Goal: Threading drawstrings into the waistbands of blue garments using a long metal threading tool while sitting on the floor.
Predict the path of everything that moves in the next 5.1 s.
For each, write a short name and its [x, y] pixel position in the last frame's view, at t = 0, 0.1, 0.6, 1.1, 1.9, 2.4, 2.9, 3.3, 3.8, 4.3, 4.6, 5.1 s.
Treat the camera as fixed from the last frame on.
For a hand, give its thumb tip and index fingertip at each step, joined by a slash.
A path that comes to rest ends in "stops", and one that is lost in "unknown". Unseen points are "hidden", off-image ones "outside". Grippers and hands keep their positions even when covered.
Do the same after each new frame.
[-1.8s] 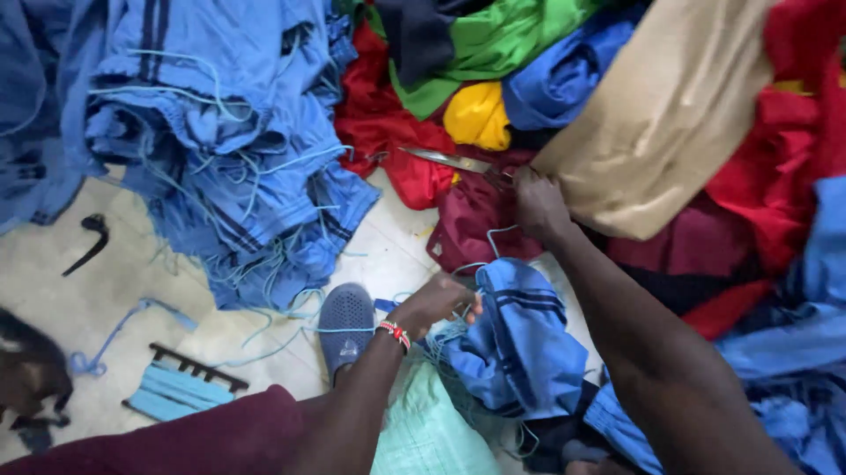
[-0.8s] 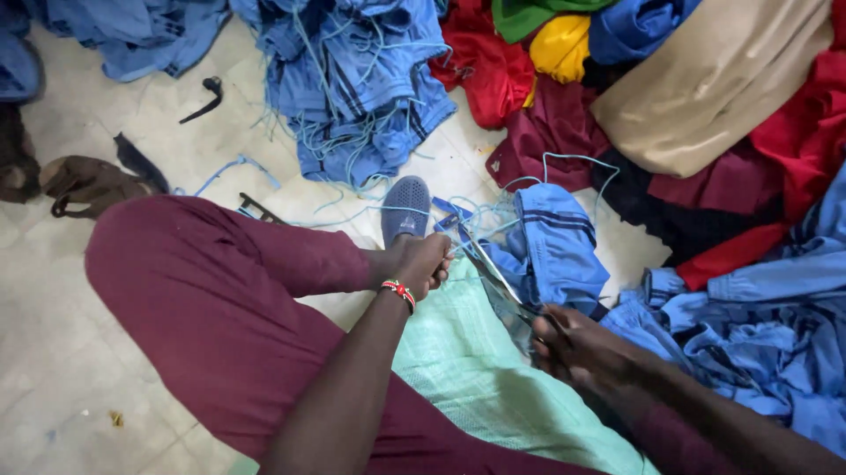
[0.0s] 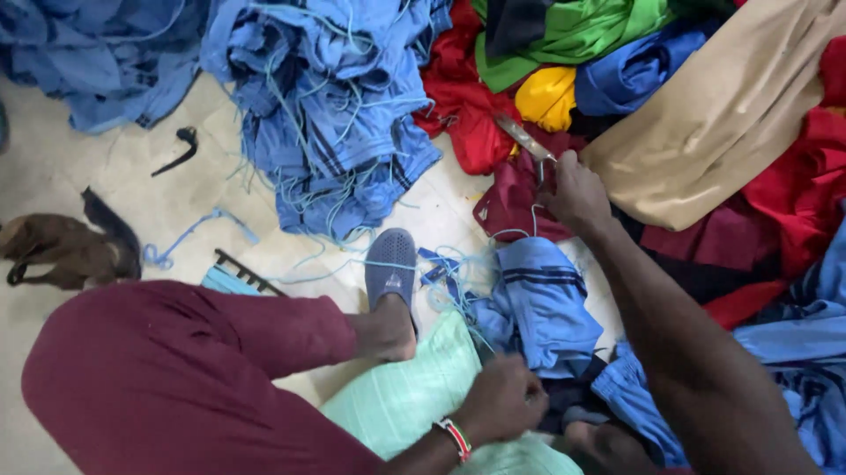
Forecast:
blue track pants with navy stripes: [542, 306] [542, 306] [543, 307] [611, 284] [278, 31] stops
long metal threading tool: hidden hidden [583, 389] [524, 473] [650, 447] [792, 418] [732, 444] outside outside outside [745, 441] [676, 381]
light blue drawstring cord: [465, 290] [463, 289] [472, 297] [512, 341] [521, 359] [545, 434] [600, 441] [608, 470] [592, 368] [584, 361] [591, 369] [589, 446]
left hand: [541, 396]/[532, 400] [550, 387]/[531, 398] [550, 334]/[561, 287] [679, 181]/[650, 177] [362, 155]/[377, 150] [745, 431]/[732, 424] [771, 435]/[768, 401] outside/[809, 474] outside outside outside/[812, 418] [709, 395]/[714, 392]
right hand: [542, 197]/[564, 172] [557, 177]/[566, 173] [581, 419]/[597, 426] outside [617, 390]/[592, 382] [817, 390]/[813, 385] [822, 443]/[823, 419] [837, 472]/[807, 438] outside/[789, 450] [792, 471]/[790, 426] outside/[792, 456] outside

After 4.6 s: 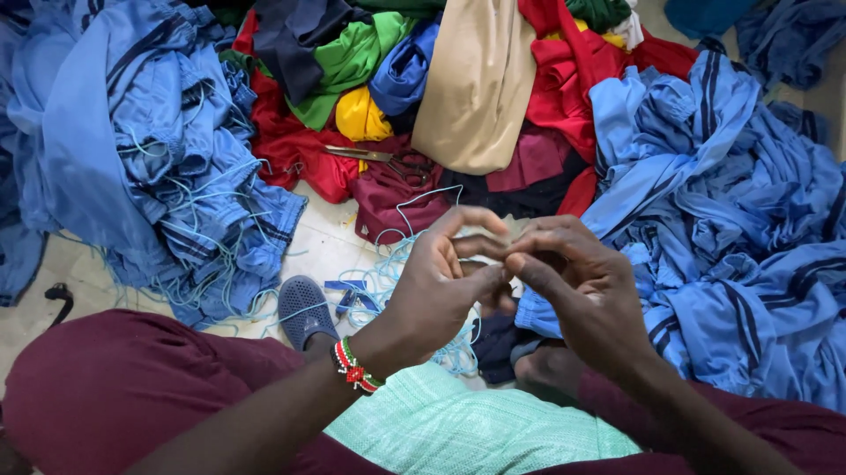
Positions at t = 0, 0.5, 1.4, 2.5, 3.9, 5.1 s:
blue track pants with navy stripes: [661, 172] [661, 172] [661, 172] [630, 219] [403, 105] [409, 279]
long metal threading tool: [490, 265] [467, 259] [494, 267] [658, 259] [685, 88] hidden
light blue drawstring cord: [397, 274] [436, 333] [471, 329] [565, 250] [489, 312] [332, 390]
left hand: [510, 274]/[503, 230] [486, 257]/[491, 254] [504, 256]/[516, 244] [525, 264]/[530, 256] [464, 163]/[458, 139] [368, 297]/[354, 293]
right hand: [517, 270]/[510, 258] [649, 224]/[655, 217] [575, 270]/[565, 263] [684, 273]/[692, 294] [698, 117]/[686, 164] [480, 246]/[485, 232]

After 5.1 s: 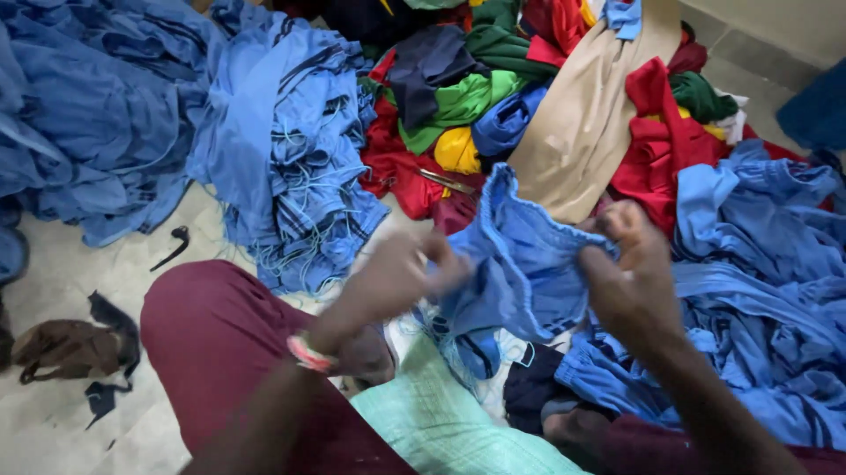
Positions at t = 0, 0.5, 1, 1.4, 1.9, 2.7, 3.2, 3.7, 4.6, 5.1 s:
blue track pants with navy stripes: [516, 270] [545, 294] [545, 337] [495, 315] [490, 339] [544, 300] [538, 309] [541, 301] [540, 294] [536, 323]
long metal threading tool: hidden [648, 188] [629, 191] [566, 275] [537, 288] hidden hidden hidden hidden hidden
light blue drawstring cord: [443, 336] [452, 330] [493, 230] stops
left hand: [472, 279]/[460, 273] [518, 270]/[500, 261] [529, 315]/[595, 292] [504, 296]/[548, 246] [505, 326]/[560, 267] [497, 263]/[538, 245] [527, 260]/[531, 253] [487, 272]/[530, 241] [529, 251]/[533, 254] [528, 280]/[543, 252]
right hand: [583, 259]/[592, 247] [643, 270]/[661, 252] [625, 279]/[642, 263] [602, 275]/[615, 321] [557, 289]/[581, 316] [578, 262]/[585, 253] [577, 264]/[584, 262] [572, 255]/[576, 256] [577, 283]/[591, 248] [536, 284]/[542, 247]

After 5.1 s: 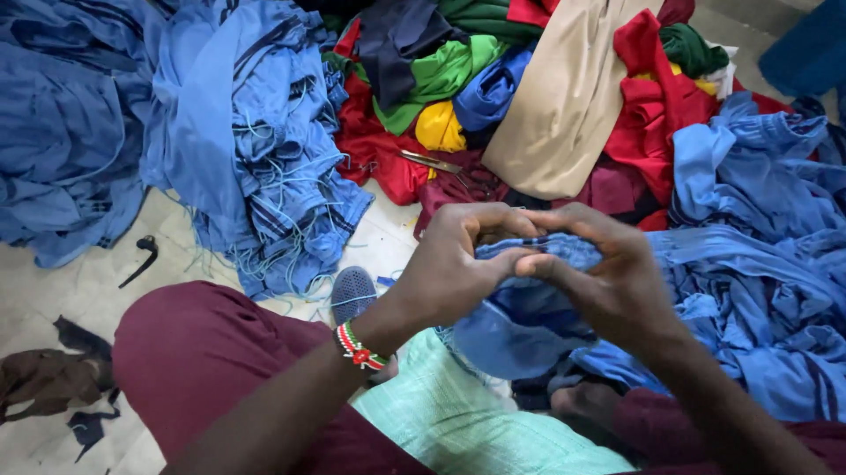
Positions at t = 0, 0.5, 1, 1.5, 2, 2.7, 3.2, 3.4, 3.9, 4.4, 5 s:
blue track pants with navy stripes: [529, 310] [526, 298] [539, 294] [541, 292] [563, 265] [534, 298] [542, 284] [538, 298] [534, 288] [543, 293] [559, 268]
left hand: [516, 265]/[529, 235] [527, 260]/[530, 255] [530, 269]/[532, 267] [544, 249]/[531, 279] [547, 262]/[521, 316] [529, 254]/[534, 248] [531, 249]/[533, 251] [520, 265]/[535, 253] [526, 265]/[536, 264] [526, 247]/[532, 258] [531, 255]/[515, 298]
right hand: [525, 269]/[527, 228] [557, 251]/[565, 227] [576, 235]/[588, 239] [603, 223]/[584, 247] [655, 239]/[654, 220] [525, 260]/[523, 216] [583, 239]/[587, 218] [540, 260]/[539, 230] [560, 247]/[562, 250] [616, 232]/[593, 264] [642, 252]/[655, 205]

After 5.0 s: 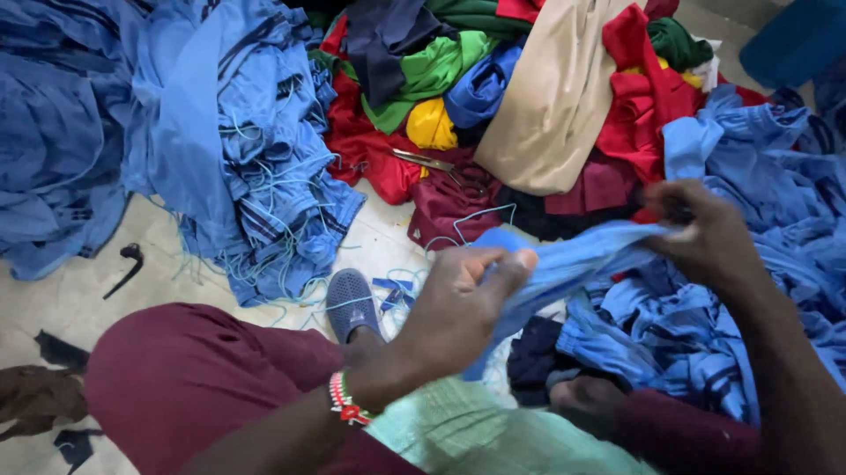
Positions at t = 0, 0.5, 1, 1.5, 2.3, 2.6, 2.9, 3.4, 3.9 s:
blue track pants with navy stripes: [555, 270] [538, 282] [541, 277] [533, 285] [535, 315] [536, 304] [545, 302] [511, 302] [498, 300]
left hand: [527, 260]/[511, 303] [525, 249]/[525, 237] [494, 258]/[521, 231] [473, 270]/[504, 242] [526, 272]/[541, 255] [527, 271]/[536, 250] [526, 269]/[537, 260] [503, 243]/[499, 207] [488, 206]/[517, 219]
right hand: [637, 251]/[649, 204] [553, 231]/[559, 232] [604, 239]/[609, 247] [589, 240]/[590, 228] [574, 256]/[572, 264] [570, 255]/[573, 258] [569, 258]/[574, 262] [548, 251]/[530, 250] [512, 232]/[507, 206]

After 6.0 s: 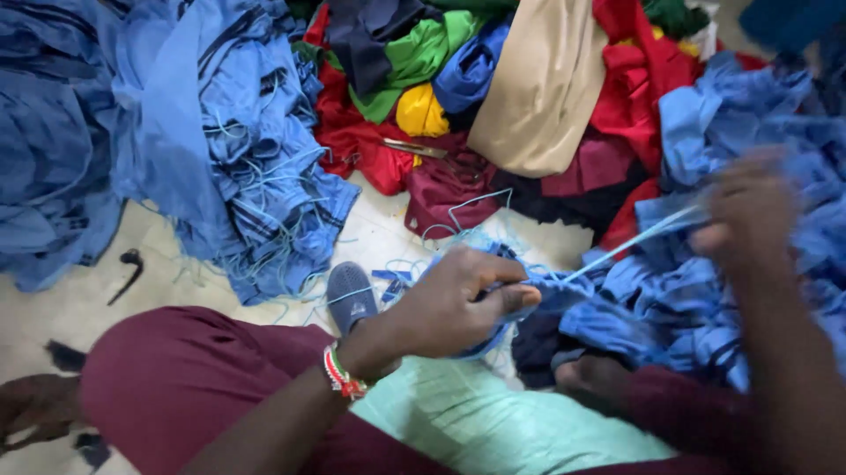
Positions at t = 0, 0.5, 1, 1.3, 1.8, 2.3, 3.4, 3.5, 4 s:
metal scissors: [436, 153] [436, 153] [436, 153] [436, 153] [436, 153] [436, 153] [463, 231] [454, 271] [387, 289]
blue track pants with navy stripes: hidden [445, 265] [472, 313] [477, 319] [454, 284] [471, 287] [443, 263] stops
light blue drawstring cord: [621, 248] [427, 158] [504, 245] [476, 351] [420, 282] [420, 282] [387, 265] [378, 267] [377, 271]
left hand: [529, 301]/[493, 315] [506, 282]/[513, 264] [493, 250]/[494, 240] [503, 275]/[508, 229] [394, 184]/[401, 190] [421, 232]/[424, 239] [385, 277]/[395, 288] [376, 276]/[382, 286] [375, 288]/[381, 296]
right hand: [688, 228]/[677, 210] [518, 278]/[563, 267] [574, 260]/[599, 251] [530, 262]/[531, 254] [555, 316]/[567, 304] [566, 374]/[573, 365] [513, 279]/[527, 276] [507, 291]/[511, 304] [428, 301]/[444, 306]

